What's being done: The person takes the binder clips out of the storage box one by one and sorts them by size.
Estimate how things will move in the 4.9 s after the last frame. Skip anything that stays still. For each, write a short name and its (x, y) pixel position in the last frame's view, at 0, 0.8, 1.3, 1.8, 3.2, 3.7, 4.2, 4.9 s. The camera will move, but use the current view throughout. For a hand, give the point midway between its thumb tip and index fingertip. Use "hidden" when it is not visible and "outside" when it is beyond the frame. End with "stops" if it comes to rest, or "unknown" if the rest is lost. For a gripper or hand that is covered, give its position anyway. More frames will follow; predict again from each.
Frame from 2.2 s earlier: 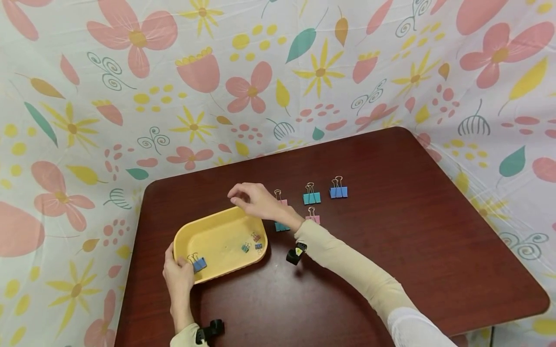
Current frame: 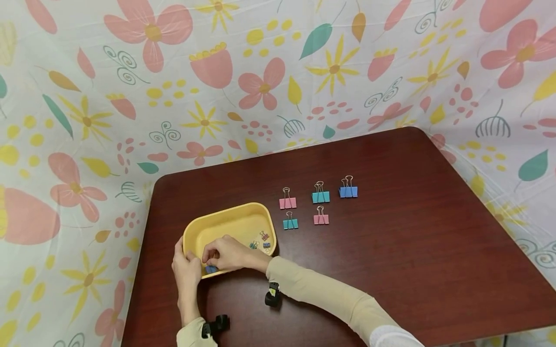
medium blue binder clip: (211, 269) (232, 246) (245, 238) hidden (329, 214) (342, 218) (349, 219) (349, 217)
right hand: (216, 264) (236, 235) (249, 225) unknown

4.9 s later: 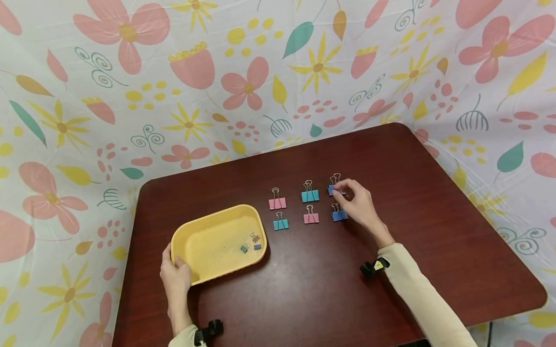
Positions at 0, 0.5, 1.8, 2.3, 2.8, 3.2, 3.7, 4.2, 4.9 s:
small pink binder clip: (255, 237) (255, 237) hidden hidden hidden hidden hidden hidden (259, 219)
right hand: (342, 191) (313, 181) (237, 239) (249, 254) (256, 255) (262, 248) (261, 249) (248, 243) (265, 213)

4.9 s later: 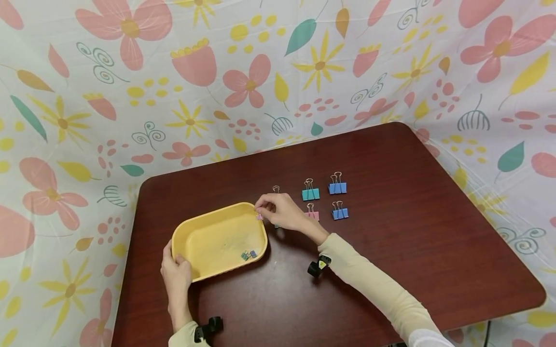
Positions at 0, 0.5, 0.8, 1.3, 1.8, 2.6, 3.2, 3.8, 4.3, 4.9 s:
small pink binder clip: (260, 217) (271, 224) (276, 230) (280, 241) stops
small blue binder clip: (253, 254) (253, 254) (253, 254) (253, 254) (253, 254) (253, 254) (253, 254) hidden hidden (239, 248)
right hand: (266, 211) (277, 217) (281, 224) (284, 236) (284, 233) (249, 220) (244, 251) (252, 260) (250, 258) (246, 245)

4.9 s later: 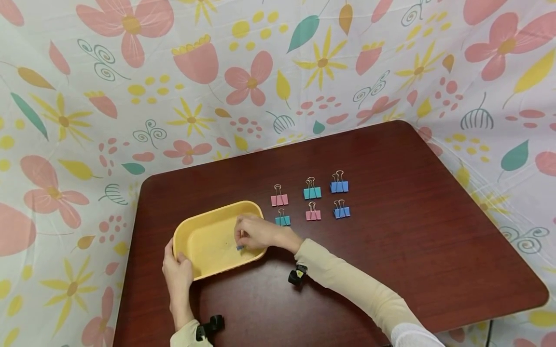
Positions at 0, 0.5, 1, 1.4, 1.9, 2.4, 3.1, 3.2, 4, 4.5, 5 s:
small blue binder clip: (241, 247) (243, 229) (259, 224) (279, 221) (306, 229) (315, 237) stops
right hand: (248, 244) (250, 224) (266, 218) (286, 215) (312, 223) (323, 231) (306, 213) (299, 211) (254, 240) (256, 244) (251, 240)

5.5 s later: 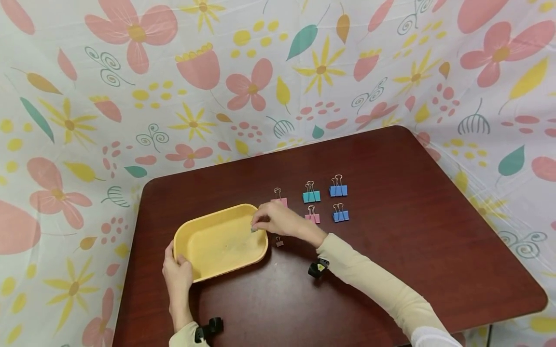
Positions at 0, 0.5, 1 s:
small teal binder clip: (254, 229) (277, 222) (304, 220)
right hand: (261, 229) (283, 218) (311, 214)

